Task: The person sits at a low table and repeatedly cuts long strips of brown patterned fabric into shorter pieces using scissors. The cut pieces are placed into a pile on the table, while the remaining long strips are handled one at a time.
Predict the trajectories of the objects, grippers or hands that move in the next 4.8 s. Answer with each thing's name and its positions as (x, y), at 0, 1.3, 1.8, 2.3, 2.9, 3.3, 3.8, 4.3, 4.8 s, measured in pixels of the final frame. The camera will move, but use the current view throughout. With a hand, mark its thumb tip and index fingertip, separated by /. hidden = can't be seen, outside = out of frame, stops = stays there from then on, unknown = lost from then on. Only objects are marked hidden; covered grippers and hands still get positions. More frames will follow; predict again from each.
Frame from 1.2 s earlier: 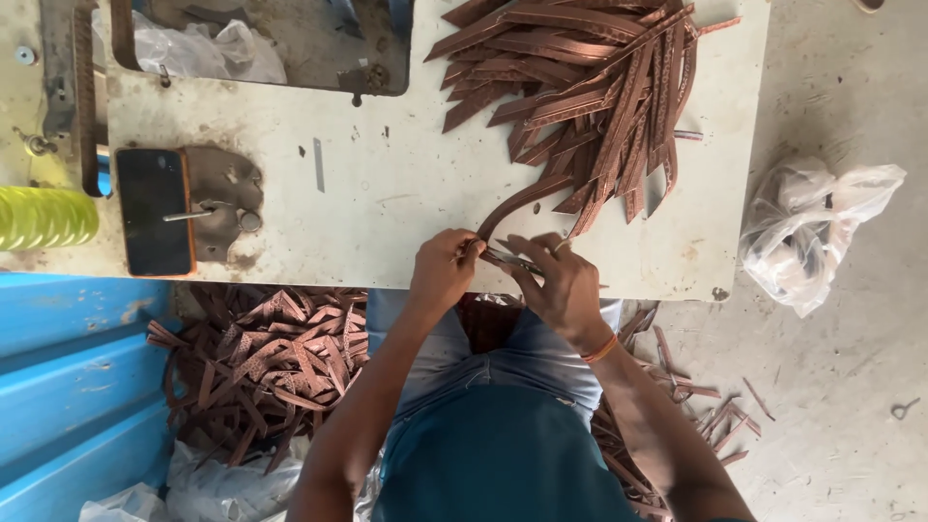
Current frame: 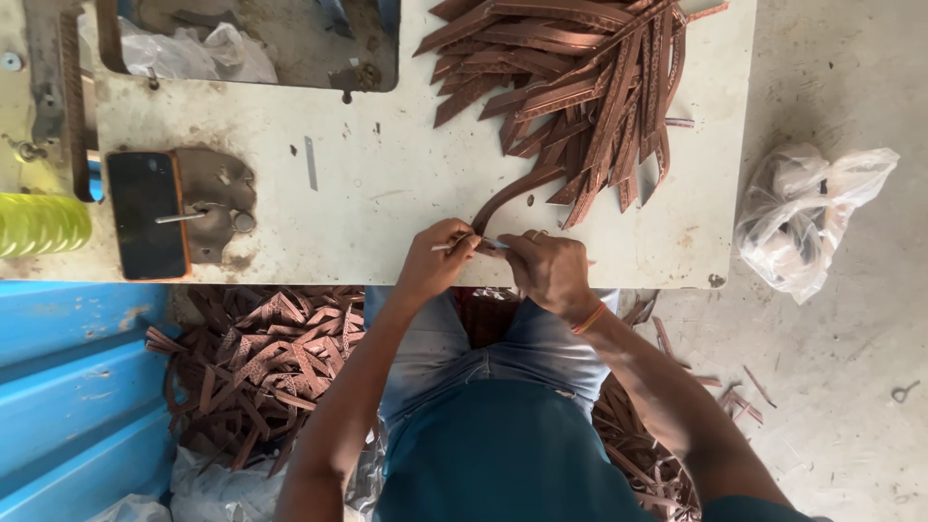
small metal thread snips: (499, 245) (491, 245) (493, 243) (493, 246) (491, 246) (491, 245) (495, 245) (480, 270) (551, 191)
brown V-shaped strap: (489, 213) (490, 213) (488, 216) (487, 218) (490, 221) (489, 220) (491, 219) (485, 227) (601, 132)
left hand: (477, 239)/(473, 238) (474, 238)/(471, 240) (471, 238)/(470, 242) (460, 236)/(464, 237) (458, 234)/(464, 237) (457, 236)/(461, 239) (449, 235)/(455, 237) (465, 322)/(459, 334) (480, 290)/(484, 291)
right hand: (500, 248)/(502, 243) (495, 248)/(495, 242) (495, 248)/(495, 239) (497, 252)/(496, 238) (487, 250)/(491, 239) (491, 250)/(491, 236) (489, 250)/(504, 235) (475, 276)/(478, 243) (588, 132)/(628, 113)

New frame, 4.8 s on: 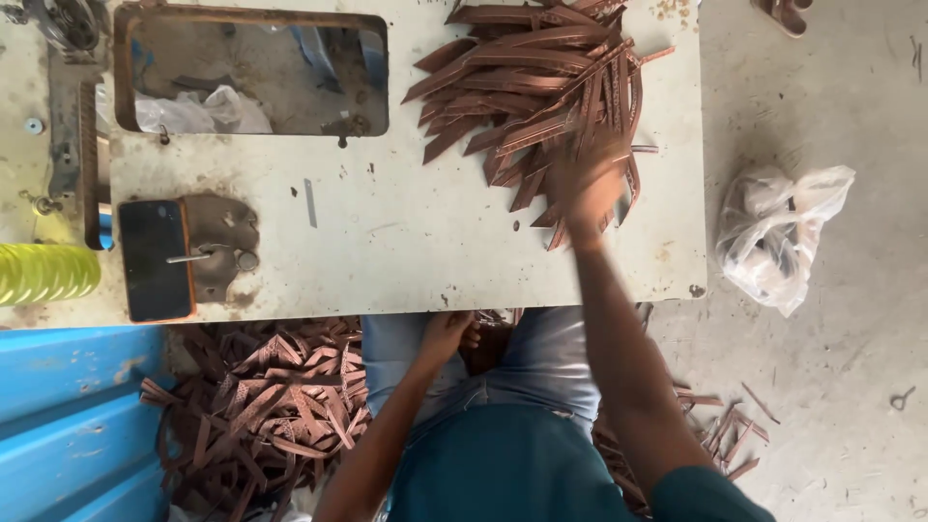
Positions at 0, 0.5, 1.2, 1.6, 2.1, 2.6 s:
small metal thread snips: (527, 207) (587, 128) (486, 177) (509, 243) (478, 273) (505, 261)
brown V-shaped strap: hidden hidden (479, 249) (487, 235) (469, 231) (470, 238)
left hand: (472, 311)/(476, 312) (471, 324)/(468, 328) (496, 352)/(488, 351) (480, 279)/(471, 262) (474, 267)/(470, 249) (457, 249)/(458, 248)
right hand: (557, 153)/(591, 134) (567, 121)/(588, 113) (490, 188)/(482, 181) (516, 249)/(513, 231) (478, 274)/(479, 260) (492, 266)/(500, 249)

